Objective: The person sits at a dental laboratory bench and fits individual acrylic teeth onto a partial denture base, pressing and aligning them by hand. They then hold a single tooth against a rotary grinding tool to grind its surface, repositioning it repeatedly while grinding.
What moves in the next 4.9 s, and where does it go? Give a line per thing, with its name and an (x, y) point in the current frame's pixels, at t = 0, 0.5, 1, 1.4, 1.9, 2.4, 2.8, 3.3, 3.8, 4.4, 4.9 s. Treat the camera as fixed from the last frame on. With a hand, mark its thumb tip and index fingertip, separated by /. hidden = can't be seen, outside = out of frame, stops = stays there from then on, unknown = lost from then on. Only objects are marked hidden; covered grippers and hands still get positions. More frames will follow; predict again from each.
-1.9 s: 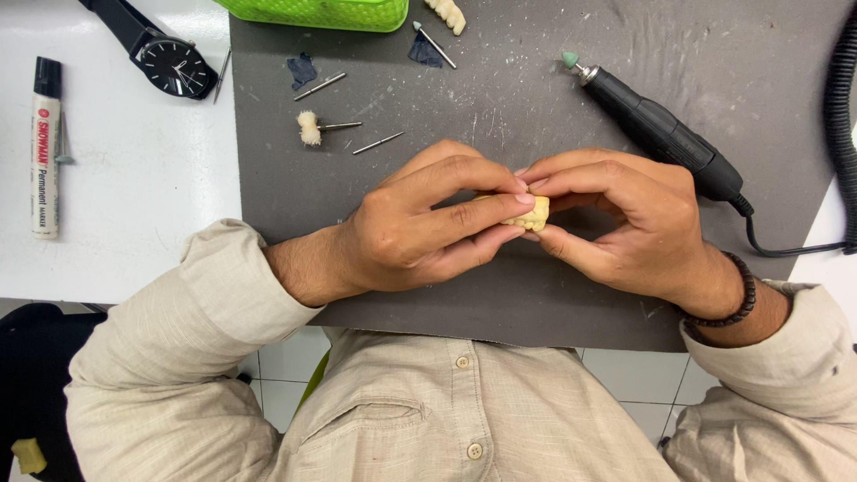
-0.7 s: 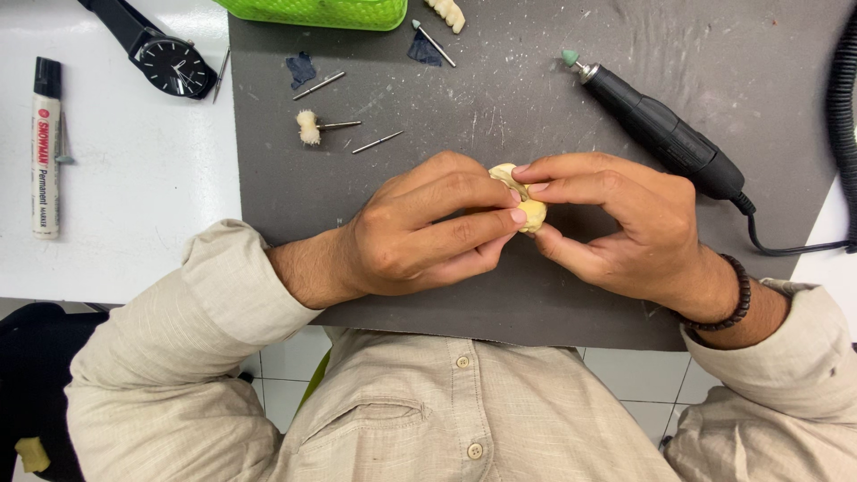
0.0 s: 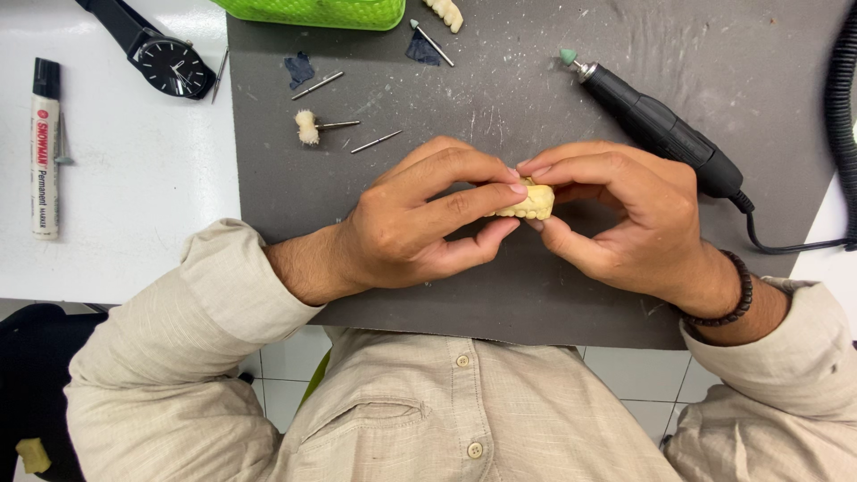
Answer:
yellow dental arch model: (530, 201) (529, 221) (560, 214) (560, 214) (539, 193) (536, 153) (520, 196) (516, 173) (521, 134) (483, 72) (445, 1)
left hand: (510, 222)/(523, 194) (515, 229)/(531, 202) (512, 218)/(524, 171) (507, 226)/(522, 185) (496, 195)/(519, 152) (500, 186)/(508, 120) (515, 221)/(516, 180) (505, 196)/(517, 162) (514, 155)/(524, 114) (487, 91)/(477, 38) (451, 42)/outside
right hand: (533, 207)/(539, 171) (530, 243)/(538, 193) (589, 190)/(545, 151) (591, 180)/(539, 163) (566, 176)/(536, 154) (561, 172)/(557, 127) (535, 194)/(534, 154) (539, 177)/(538, 147) (542, 141)/(540, 97) (543, 145)/(547, 98) (549, 156)/(548, 124)

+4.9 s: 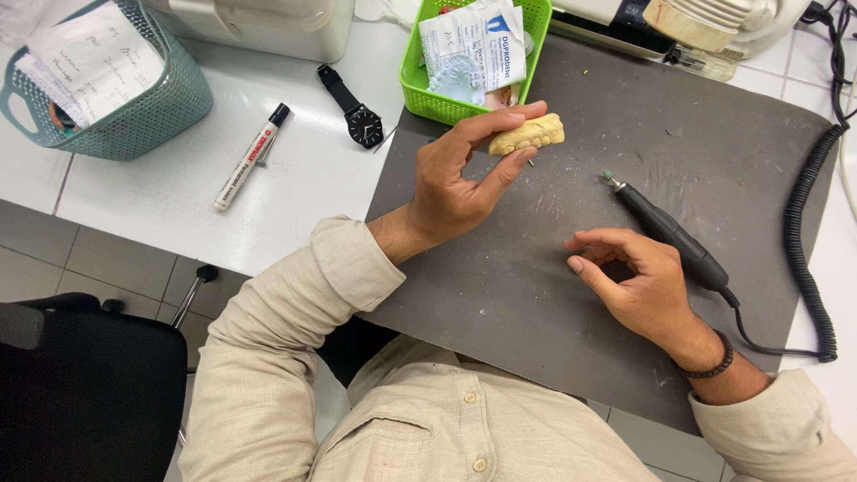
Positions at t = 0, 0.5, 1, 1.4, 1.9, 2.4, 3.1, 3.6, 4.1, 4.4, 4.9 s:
yellow dental arch model: (529, 134) (521, 164) (549, 244) (550, 246) (560, 253) (557, 255) (551, 249) (553, 250) (571, 248) (575, 265) (565, 252)
left hand: (526, 158)/(518, 120) (526, 177)/(514, 144) (544, 253)/(547, 225) (545, 262)/(552, 227) (543, 252)/(549, 226) (548, 247)/(556, 235) (544, 249)/(556, 229) (550, 259)/(557, 232) (540, 247)/(565, 231) (550, 266)/(581, 264) (539, 262)/(564, 241)
right hand: (575, 262)/(577, 237) (570, 263)/(571, 242) (556, 268)/(573, 224) (560, 264)/(568, 227) (572, 275)/(568, 230) (567, 277)/(566, 235) (565, 274)/(573, 232) (569, 270)/(572, 232) (594, 255)/(590, 229) (591, 251)/(575, 238) (575, 276)/(586, 241)

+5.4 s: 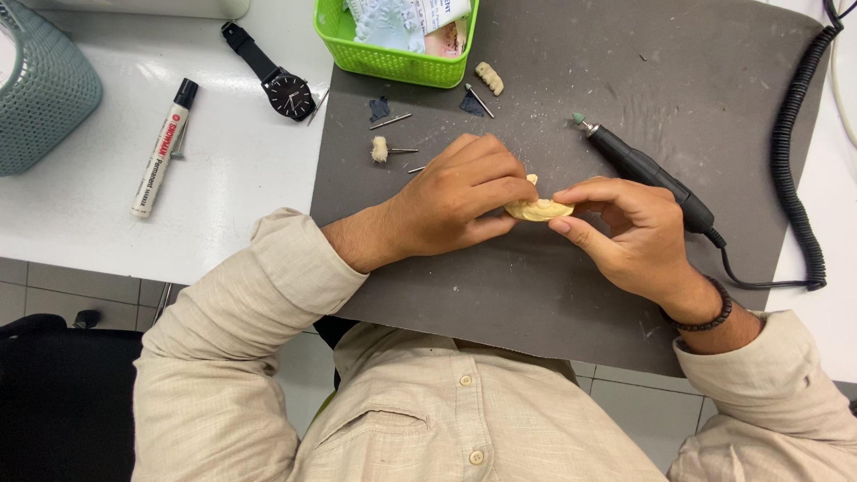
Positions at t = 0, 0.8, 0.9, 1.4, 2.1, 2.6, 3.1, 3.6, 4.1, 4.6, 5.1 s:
yellow dental arch model: (540, 208) (541, 213) (541, 213) (540, 212) (537, 208) (536, 208) (531, 204) (522, 193) (525, 198) (527, 196) (539, 217)
left hand: (515, 219)/(532, 195) (522, 228)/(532, 199) (519, 227)/(531, 198) (515, 224)/(532, 198) (516, 218)/(532, 186) (513, 216)/(529, 186) (511, 210)/(530, 178) (518, 232)/(544, 143) (510, 214)/(535, 173) (528, 233)/(557, 154) (526, 232)/(564, 192)
right hand: (558, 224)/(560, 198) (556, 229)/(563, 196) (554, 230)/(563, 196) (552, 230)/(561, 192) (551, 225)/(558, 193) (548, 226)/(557, 195) (546, 228)/(557, 200) (547, 226)/(560, 202) (548, 224)/(559, 203) (540, 225)/(553, 217) (542, 223)/(559, 217)

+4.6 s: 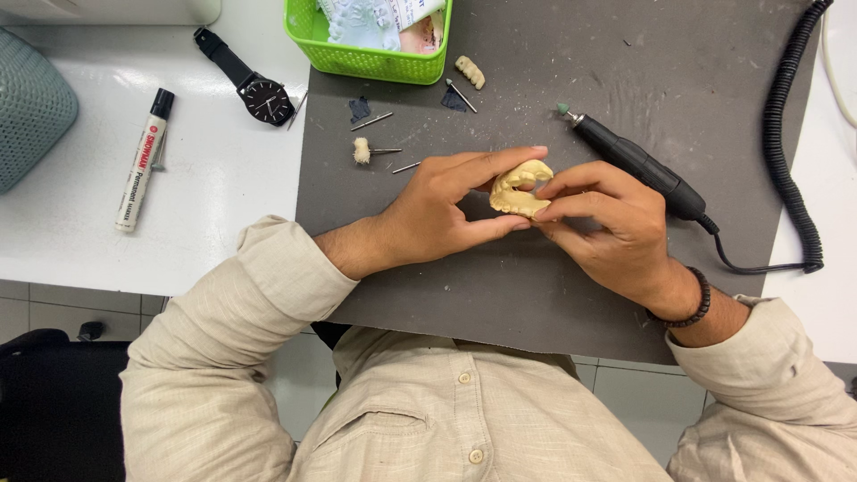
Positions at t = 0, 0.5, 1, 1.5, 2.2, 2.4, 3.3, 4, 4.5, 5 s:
yellow dental arch model: (517, 189) (530, 210) (534, 214) (523, 204) (508, 198) (515, 220) (562, 205) (564, 204) (524, 195) (515, 206)
left hand: (520, 227)/(544, 146) (517, 226)/(552, 184) (519, 224)/(555, 190) (515, 225)/(548, 171) (506, 226)/(538, 146) (489, 243)/(535, 134) (506, 206)/(548, 189) (508, 213)/(541, 185) (490, 196)/(509, 172) (507, 196)/(502, 181)
right hand: (532, 218)/(544, 209) (534, 215)/(550, 209) (535, 216)/(550, 208) (530, 218)/(531, 204) (531, 243)/(565, 184) (528, 241)/(544, 194) (557, 221)/(599, 185) (555, 218)/(595, 189) (531, 226)/(526, 196) (512, 245)/(513, 202)

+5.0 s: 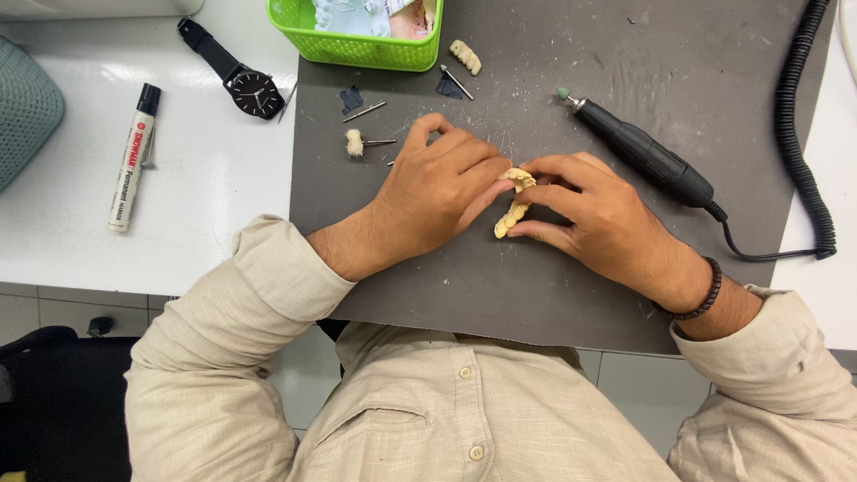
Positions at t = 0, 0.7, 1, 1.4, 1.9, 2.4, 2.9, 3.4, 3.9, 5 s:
yellow dental arch model: (517, 195) (512, 169) stops
black rotary grinding handpiece: (641, 150) (638, 131) (581, 289) (576, 289) (601, 221) (612, 215) (611, 222) stops
small ivory acrylic tooth: hidden (502, 200) (521, 228) (527, 246) (523, 230) (524, 237) (523, 243) stops
left hand: (508, 185)/(503, 170) (511, 229)/(498, 194) (518, 250)/(517, 220) (521, 264)/(535, 242) (520, 254)/(520, 222) (514, 257)/(523, 230) (514, 264)/(522, 235) stops
right hand: (515, 235)/(515, 191) (601, 141)/(628, 118) (532, 243)/(539, 226) (526, 261)/(534, 233) (543, 214)/(573, 190) (509, 263)/(588, 231) (506, 265)/(584, 241) stops

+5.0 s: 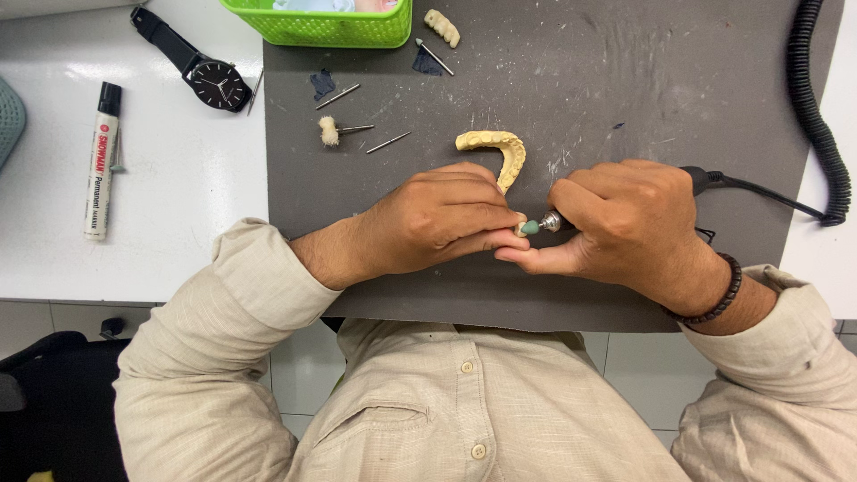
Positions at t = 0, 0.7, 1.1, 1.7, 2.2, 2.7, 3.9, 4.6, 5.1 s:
black rotary grinding handpiece: (608, 204) (610, 204) (608, 208) (608, 217) (607, 213) (607, 212) (601, 227) (613, 207) (607, 215)
left hand: (509, 250)/(517, 219) (511, 253)/(519, 222) (512, 257)/(522, 227) (513, 257)/(526, 225) (512, 263)/(518, 234) (511, 260)/(518, 232) (509, 258)/(519, 226) (507, 265)/(515, 234) (512, 267)/(514, 239)
right hand: (502, 252)/(581, 222) (499, 255)/(584, 223) (504, 260)/(583, 231) (509, 258)/(593, 232) (497, 266)/(577, 225) (502, 265)/(583, 231) (512, 266)/(594, 224) (533, 239)/(601, 201) (501, 269)/(585, 237)

